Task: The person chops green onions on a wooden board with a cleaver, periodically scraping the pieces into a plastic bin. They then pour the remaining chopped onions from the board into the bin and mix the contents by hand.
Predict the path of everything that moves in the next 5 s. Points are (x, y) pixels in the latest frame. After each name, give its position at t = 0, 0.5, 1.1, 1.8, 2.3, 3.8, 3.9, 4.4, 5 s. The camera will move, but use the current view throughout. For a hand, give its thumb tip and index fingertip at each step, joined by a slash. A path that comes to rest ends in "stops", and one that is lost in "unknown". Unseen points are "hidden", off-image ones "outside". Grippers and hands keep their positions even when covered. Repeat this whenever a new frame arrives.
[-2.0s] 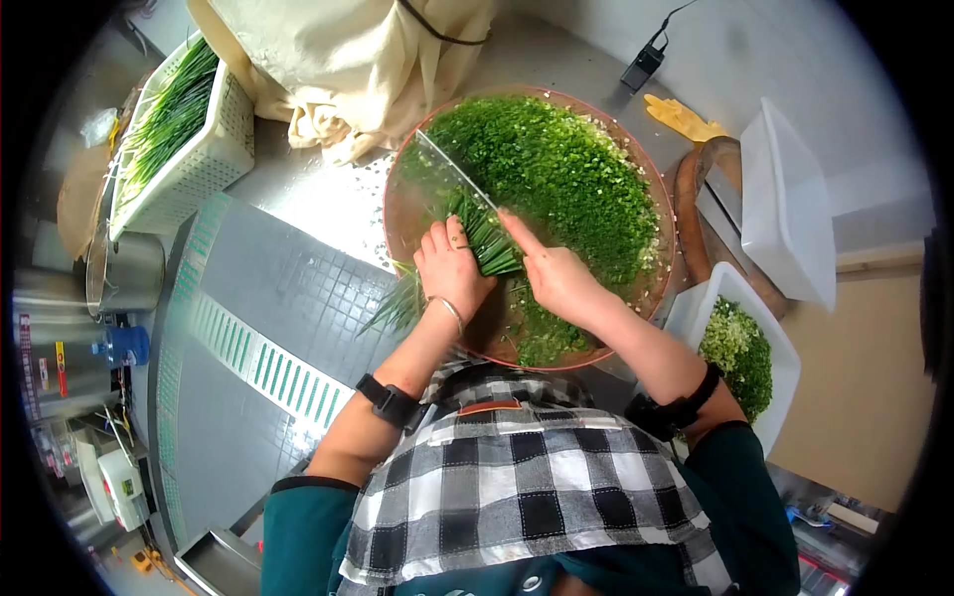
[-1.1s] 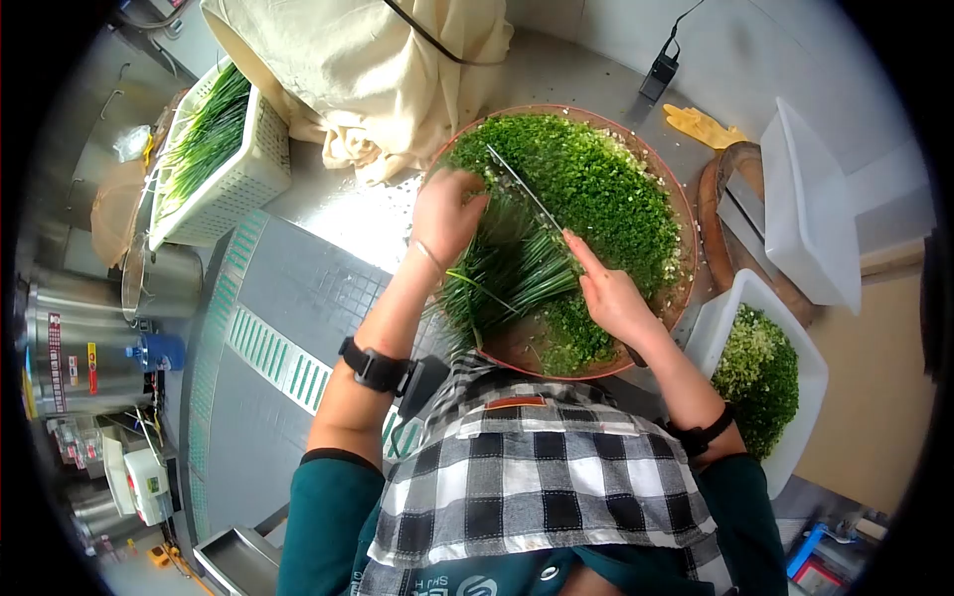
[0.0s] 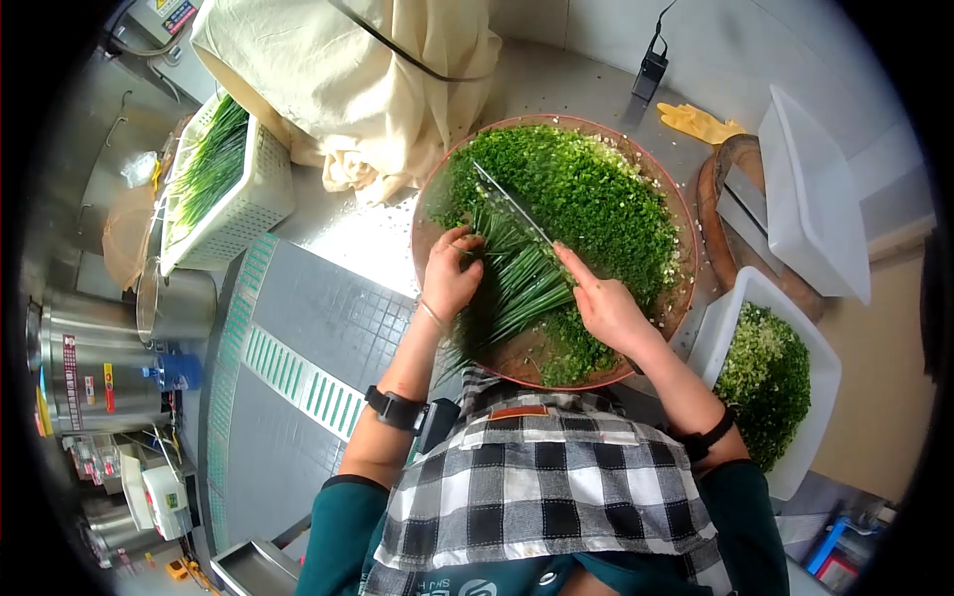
left hand: (479, 262)/(477, 235) (503, 219)/(491, 216) (435, 154)/(432, 156) (430, 268)/(417, 272) (436, 190)/(433, 193) (477, 213)/(470, 209) (474, 219)/(462, 212) (486, 236)/(484, 241) (485, 240)/(481, 239)
right hand: (578, 287)/(563, 237) (578, 287)/(562, 238) (577, 290)/(563, 239) (583, 289)/(564, 238) (580, 286)/(563, 237) (578, 287)/(563, 238) (578, 288)/(563, 238) (594, 266)/(598, 257) (581, 248)/(592, 244)

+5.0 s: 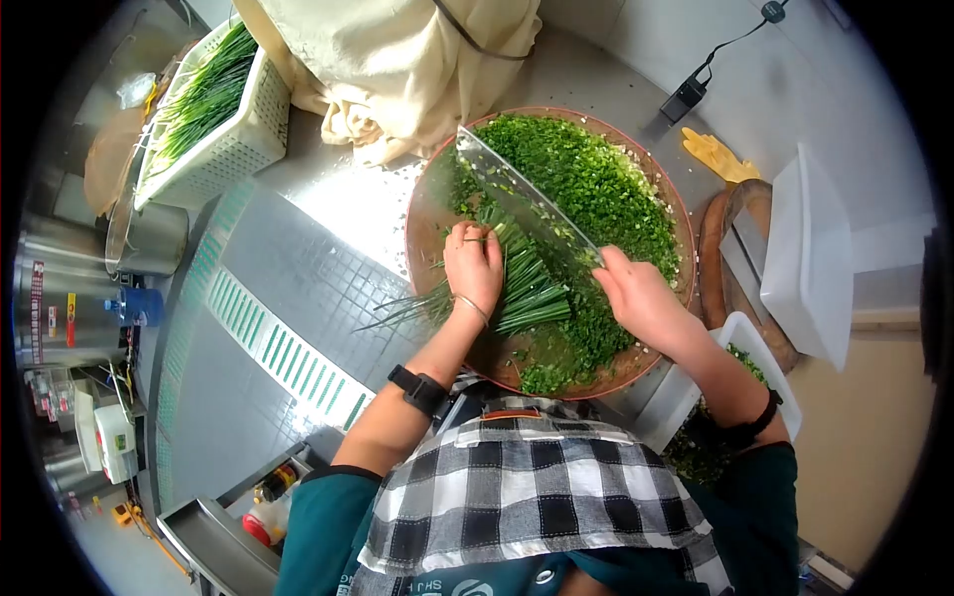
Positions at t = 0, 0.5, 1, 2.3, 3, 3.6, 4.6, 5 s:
steel cleaver: (534, 209) (529, 205) (518, 207) (503, 213) (508, 220) (497, 216) (511, 217) (483, 216)
left hand: (490, 230)/(486, 229) (503, 233)/(480, 225) (498, 239)/(492, 236) (494, 239)/(489, 238) (495, 246)/(492, 242) (495, 250)/(490, 243) (490, 256)/(487, 251) (493, 259)/(487, 250)
right hand: (596, 266)/(606, 264) (587, 261)/(599, 260) (571, 256)/(581, 254) (559, 257)/(571, 254) (560, 269)/(574, 267) (551, 261)/(564, 261) (571, 268)/(582, 265) (537, 251)/(552, 249)

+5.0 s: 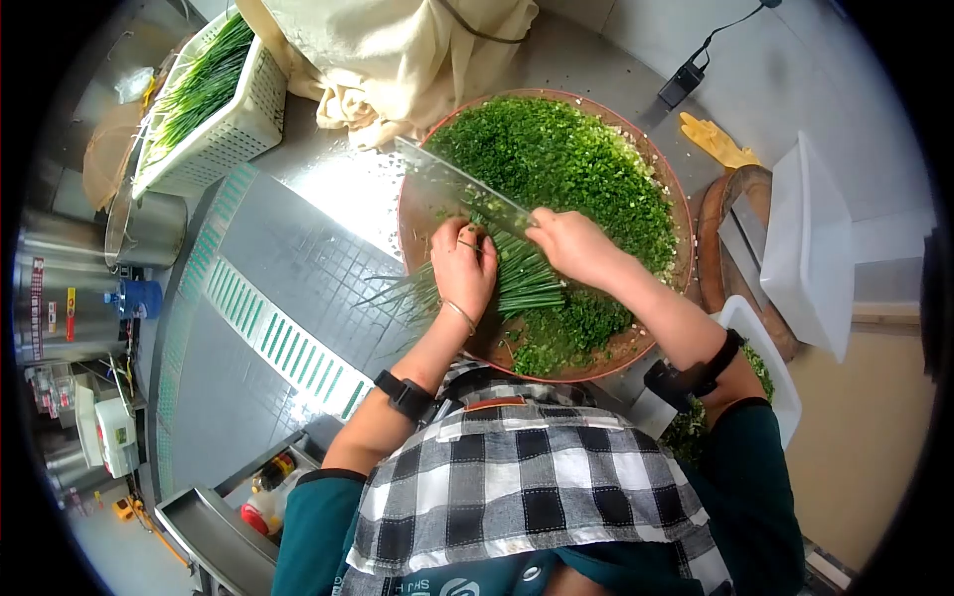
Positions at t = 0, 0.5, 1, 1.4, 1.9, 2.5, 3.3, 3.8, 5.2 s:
steel cleaver: (474, 194) (510, 218) (505, 215) (497, 209) (505, 192) (533, 238) (552, 262) (557, 277) (538, 258)
bunch of green onions: (498, 279) (498, 278) (497, 280) (497, 280) (497, 282) (480, 283) stops
left hand: (485, 238)/(478, 229) (480, 242)/(476, 235) (480, 242)/(478, 234) (482, 243)/(478, 234) (483, 250)/(476, 241) (515, 273)/(514, 258) (510, 276)/(512, 260) (512, 277)/(512, 262) (495, 275)/(494, 261)
right hand: (529, 229)/(544, 227) (572, 265)/(584, 262) (568, 257)/(581, 254) (564, 242)/(580, 239) (558, 238)/(570, 238) (573, 304)/(585, 305) (587, 337)/(599, 337) (594, 351)/(607, 351) (567, 333)/(580, 336)

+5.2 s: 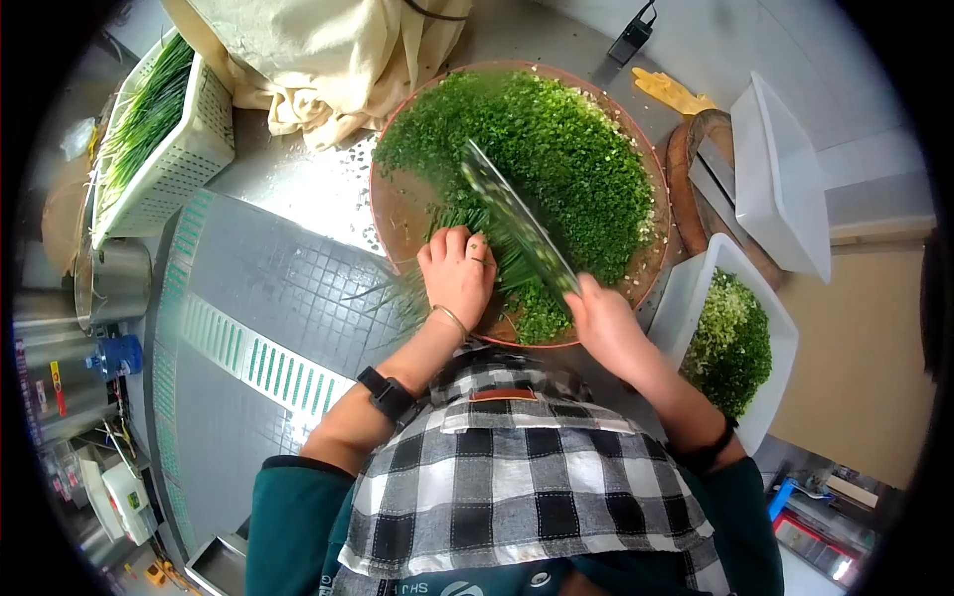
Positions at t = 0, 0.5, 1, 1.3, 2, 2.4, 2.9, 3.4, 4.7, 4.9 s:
steel cleaver: (525, 223) (535, 242) (535, 235) (496, 196) (485, 194) (490, 208) (507, 199) stops
left hand: (482, 249)/(480, 235) (482, 250)/(480, 237) (483, 251)/(480, 239) (484, 250)/(476, 237) (466, 248)/(465, 238) (470, 246)/(466, 238) (497, 269)/(476, 217) (502, 227)/(493, 201) (450, 216)/(447, 210) (442, 221)/(440, 215)
right hand: (567, 293)/(581, 294) (582, 313)/(596, 311) (585, 312)/(598, 310) (538, 257)/(551, 257) (530, 260)/(540, 261) (530, 272)/(542, 272) (557, 254)/(572, 253) (556, 254)/(569, 253) unknown

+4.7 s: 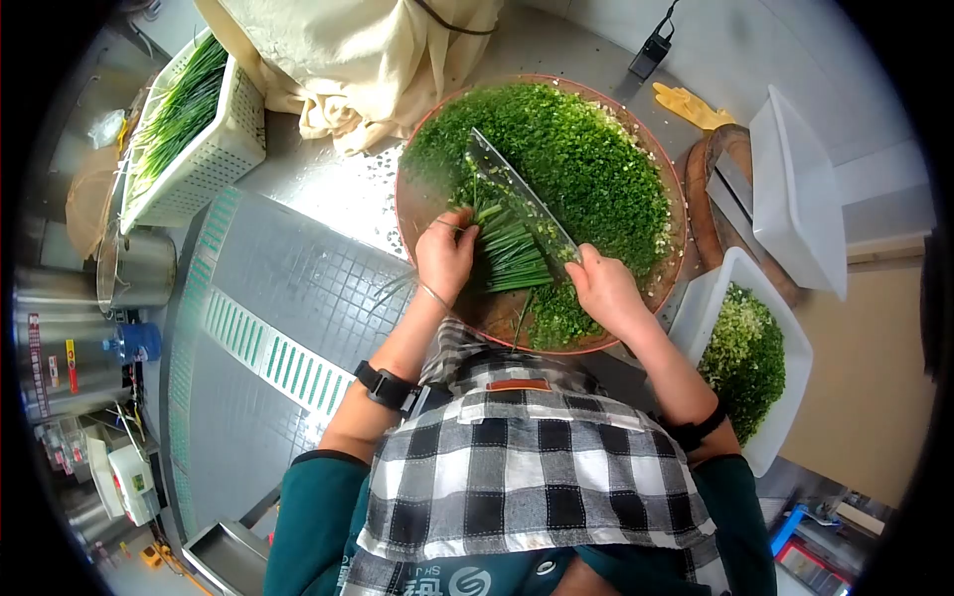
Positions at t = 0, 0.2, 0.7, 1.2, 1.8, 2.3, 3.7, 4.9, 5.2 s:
steel cleaver: (528, 205) (528, 204) (524, 199) (502, 184) (477, 198) (477, 208) (515, 215) (501, 198) (496, 205)
left hand: (471, 222)/(468, 216) (462, 226)/(461, 220) (477, 223)/(474, 218) (477, 224)/(475, 220) (479, 230)/(477, 224) (480, 243)/(476, 234) (497, 279)/(499, 255) stops

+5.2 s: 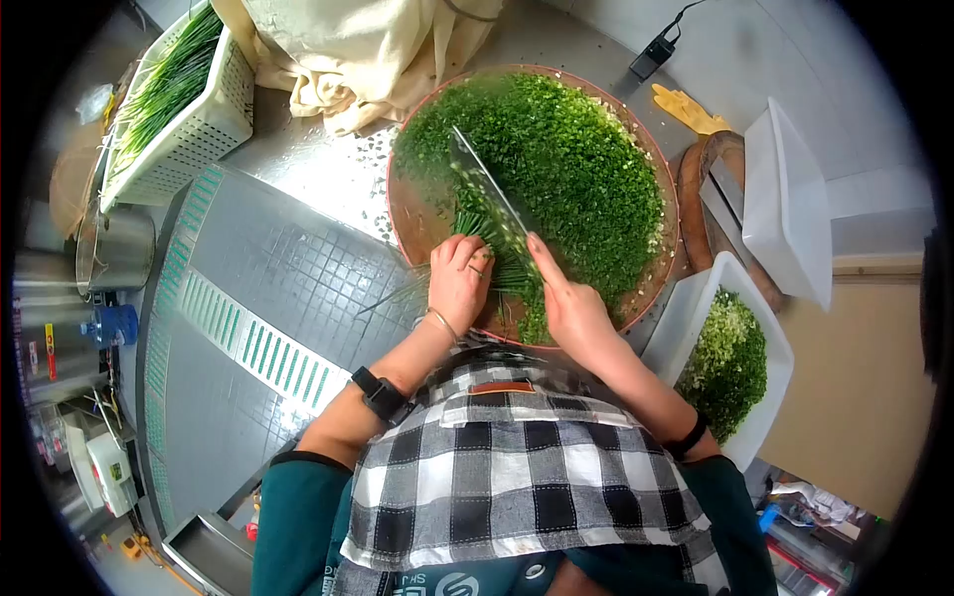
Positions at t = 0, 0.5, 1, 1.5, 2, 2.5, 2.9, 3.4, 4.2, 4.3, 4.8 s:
steel cleaver: (495, 195) (521, 204) (492, 202) (518, 185) (502, 187) (508, 180) (477, 189) (471, 181) (504, 179) (489, 188) (463, 185)
bunch of green onions: (479, 258) (479, 253) (473, 253) (477, 248) (473, 241) (474, 247) (473, 243) (469, 242) (470, 240) (471, 239) (463, 240)
left hand: (486, 264)/(491, 248) (490, 270)/(487, 258) (488, 272)/(492, 262) (493, 262)/(493, 234) (483, 262)/(483, 250) (482, 266)/(468, 233) (473, 257)/(472, 247) (473, 258)/(473, 249) (476, 254)/(470, 237) (472, 256)/(469, 241) (469, 256)/(471, 246)
right hand: (547, 286)/(538, 231) (584, 304)/(575, 245) (551, 292)/(536, 233) (577, 273)/(570, 210) (563, 274)/(548, 212) (573, 264)/(562, 209) (548, 270)/(524, 212) (541, 257)/(520, 195) (572, 272)/(565, 212) (560, 278)/(540, 220) (534, 263)/(513, 210)

